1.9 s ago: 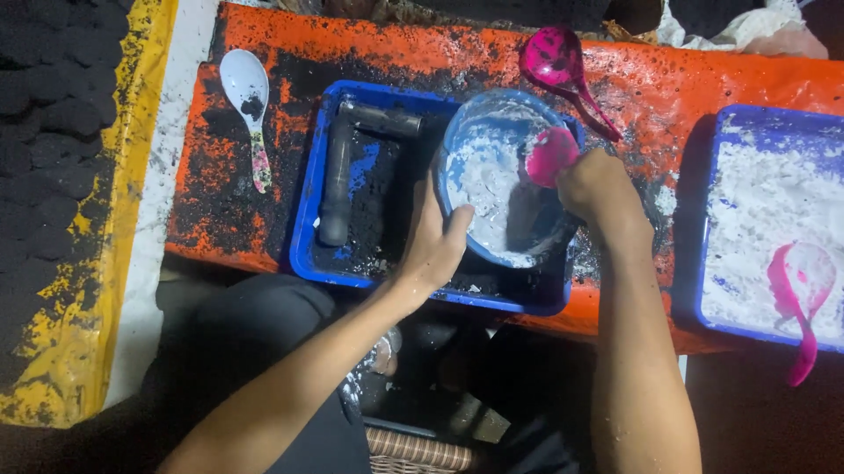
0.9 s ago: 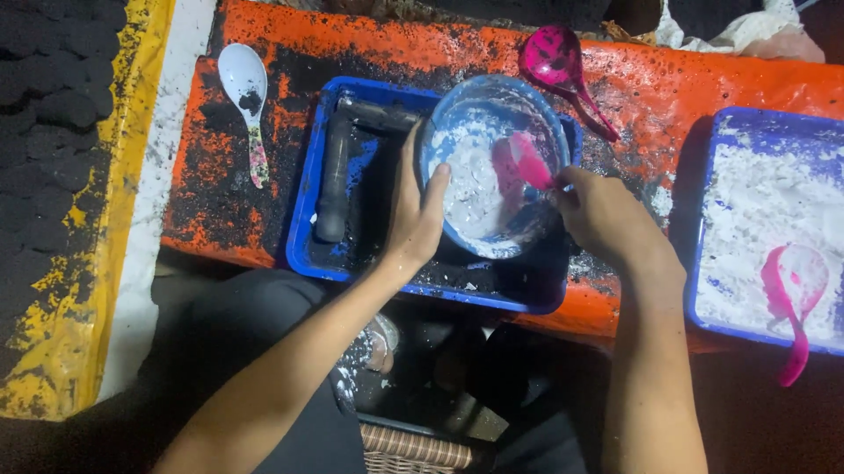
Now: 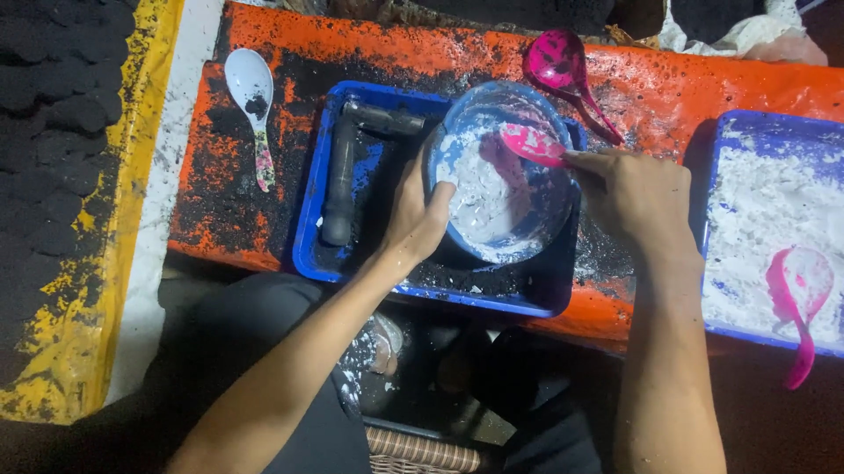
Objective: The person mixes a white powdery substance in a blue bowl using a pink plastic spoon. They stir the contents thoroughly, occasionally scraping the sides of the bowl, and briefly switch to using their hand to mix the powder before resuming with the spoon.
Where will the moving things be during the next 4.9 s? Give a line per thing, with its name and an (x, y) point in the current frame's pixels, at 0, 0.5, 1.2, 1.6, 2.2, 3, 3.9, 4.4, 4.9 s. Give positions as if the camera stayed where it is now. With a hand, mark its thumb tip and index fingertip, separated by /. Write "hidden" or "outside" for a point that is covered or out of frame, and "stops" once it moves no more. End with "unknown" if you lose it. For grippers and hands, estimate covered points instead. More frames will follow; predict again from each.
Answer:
round blue bowl: (502, 172) (501, 174) (500, 175) (501, 175) (497, 173) (501, 175) (510, 190) (481, 173) (474, 152)
pink plastic spoon: (551, 153) (567, 163) (537, 141) (559, 136) (502, 136) (540, 126) (495, 168) (543, 133) (547, 127)
left hand: (451, 176)/(443, 132) (449, 177)/(442, 136) (452, 180)/(445, 134) (457, 166)/(443, 132) (447, 155)/(438, 130) (454, 152)/(445, 130) (470, 156)/(456, 134) (434, 136)/(428, 107) (418, 142)/(390, 141)
right hand: (570, 169)/(568, 150) (582, 179)/(575, 163) (550, 154)/(546, 143) (572, 158)/(575, 126) (537, 159)/(513, 134) (560, 149)/(546, 130) (526, 170)/(503, 170) (555, 156)/(551, 112) (554, 152)/(555, 128)

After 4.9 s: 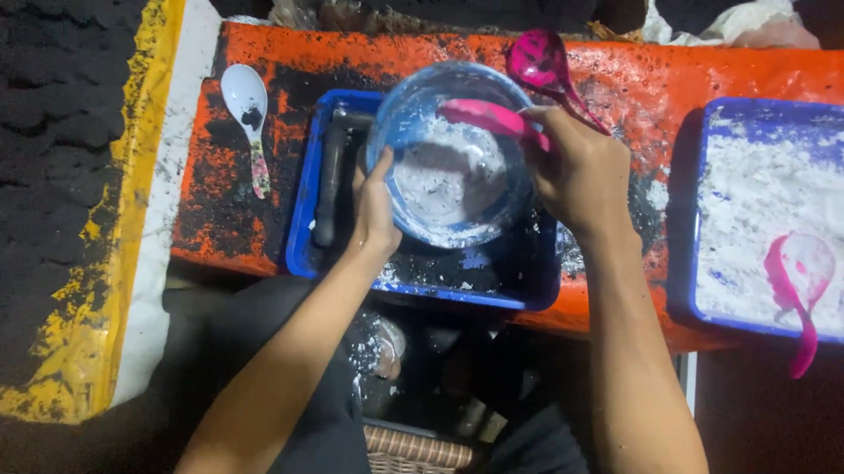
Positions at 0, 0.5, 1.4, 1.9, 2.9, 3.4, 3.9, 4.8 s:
round blue bowl: (452, 154) (451, 162) (466, 168) (461, 177) (465, 165) (470, 160) stops
pink plastic spoon: (517, 126) (481, 129) (504, 143) (489, 164) (530, 145) (540, 152) (487, 146) (477, 162)
left hand: (395, 146)/(374, 148) (396, 152)/(377, 139) (411, 155)/(408, 132) (404, 158)/(397, 137) (409, 152)/(402, 134) (413, 146)/(407, 127) stops
right hand: (526, 150)/(524, 126) (504, 145)/(490, 122) (508, 165)/(499, 141) (496, 176)/(483, 162) (540, 164)/(530, 137) (512, 173)/(528, 149) (481, 161)/(488, 137) (480, 181)/(475, 163)

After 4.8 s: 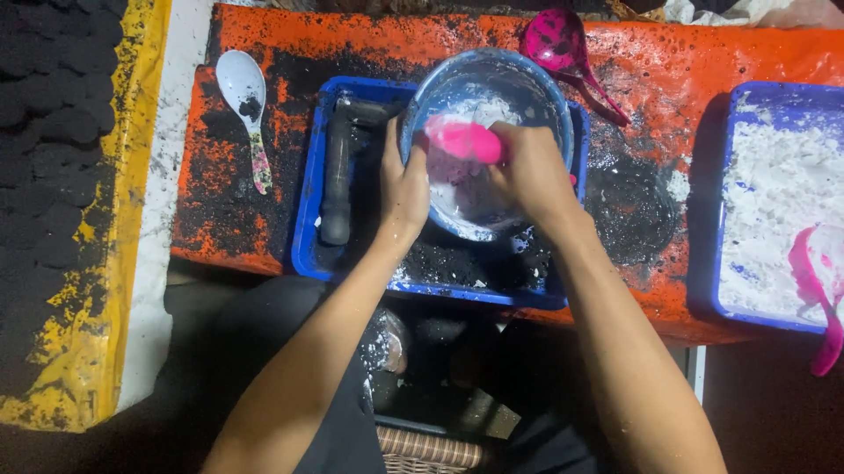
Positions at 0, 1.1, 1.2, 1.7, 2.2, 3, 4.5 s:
pink plastic spoon: (489, 146) (514, 145) (526, 145) (516, 182) (515, 187) (515, 189) (528, 137)
left hand: (422, 133)/(419, 107) (421, 132)/(410, 110) (421, 130)/(408, 109) (425, 127)/(409, 108) (425, 131)/(407, 111) stops
right hand: (493, 166)/(488, 148) (505, 169)/(500, 137) (518, 176)/(514, 143) (517, 209)/(504, 181) (515, 212)/(504, 184) (510, 210)/(501, 185) (531, 154)/(537, 131)

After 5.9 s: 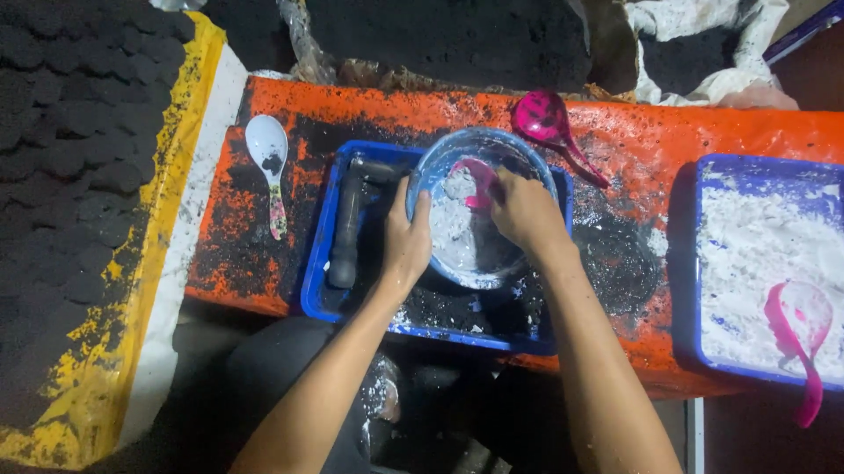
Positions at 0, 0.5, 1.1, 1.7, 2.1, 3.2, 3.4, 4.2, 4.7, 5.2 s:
pink plastic spoon: (485, 190) (517, 183) (518, 205) (515, 232) (520, 222) (531, 220) stops
right hand: (495, 204)/(489, 194) (542, 205)/(536, 189) (530, 222)/(516, 189) (519, 250)/(509, 227) (531, 213)/(531, 204) (482, 260)/(465, 229) (473, 274)/(452, 248) (467, 280)/(473, 263) (472, 273)/(477, 260) (464, 274)/(469, 262)

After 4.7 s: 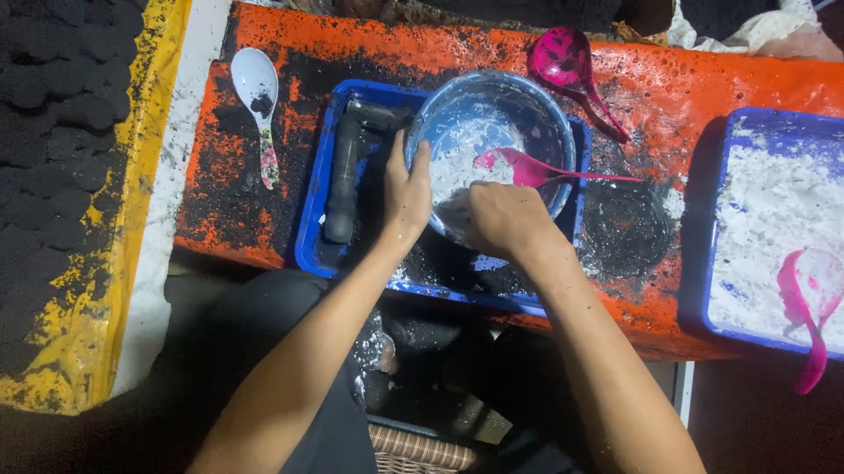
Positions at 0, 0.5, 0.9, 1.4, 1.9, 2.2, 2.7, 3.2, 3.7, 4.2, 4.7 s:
pink plastic spoon: (542, 171) (542, 171) (517, 163) (531, 171) (514, 182) (513, 179) (522, 166) (520, 161) (516, 162) (497, 155) (503, 153)
right hand: (475, 228)/(480, 215) (466, 229)/(472, 217) (517, 193)/(512, 186) (537, 185)/(539, 162) (524, 203)/(519, 179) (531, 190)/(516, 170) (522, 184)/(519, 174) (515, 177)/(518, 181) (511, 175)/(522, 180) (502, 163)/(505, 154) (508, 161)/(509, 156)

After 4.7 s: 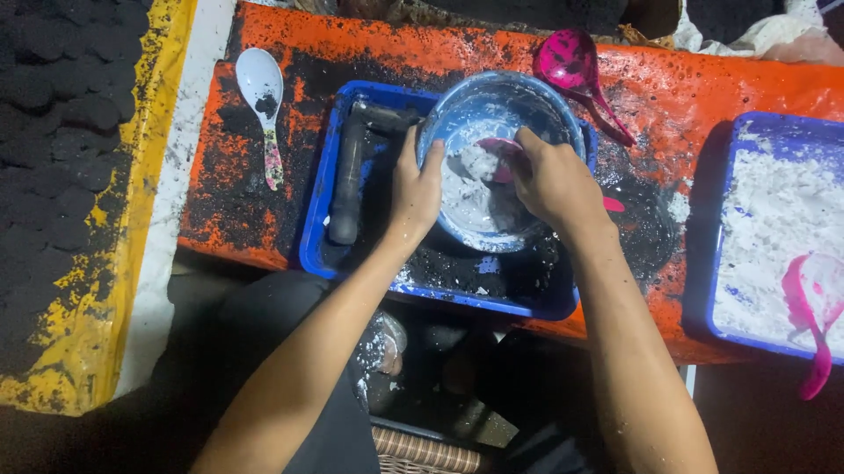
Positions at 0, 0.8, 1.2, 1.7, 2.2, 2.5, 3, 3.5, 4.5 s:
pink plastic spoon: (510, 154) (519, 157) (537, 145) (536, 149) (500, 156) (497, 156) (496, 165) (493, 167) (562, 191)
right hand: (514, 162)/(515, 157) (504, 167)/(515, 161) (540, 159)/(552, 140) (554, 160)/(551, 142) (518, 167)/(509, 151) (513, 170)/(501, 153) (507, 182)/(496, 165) (501, 194)/(494, 184) (580, 211)/(560, 190)

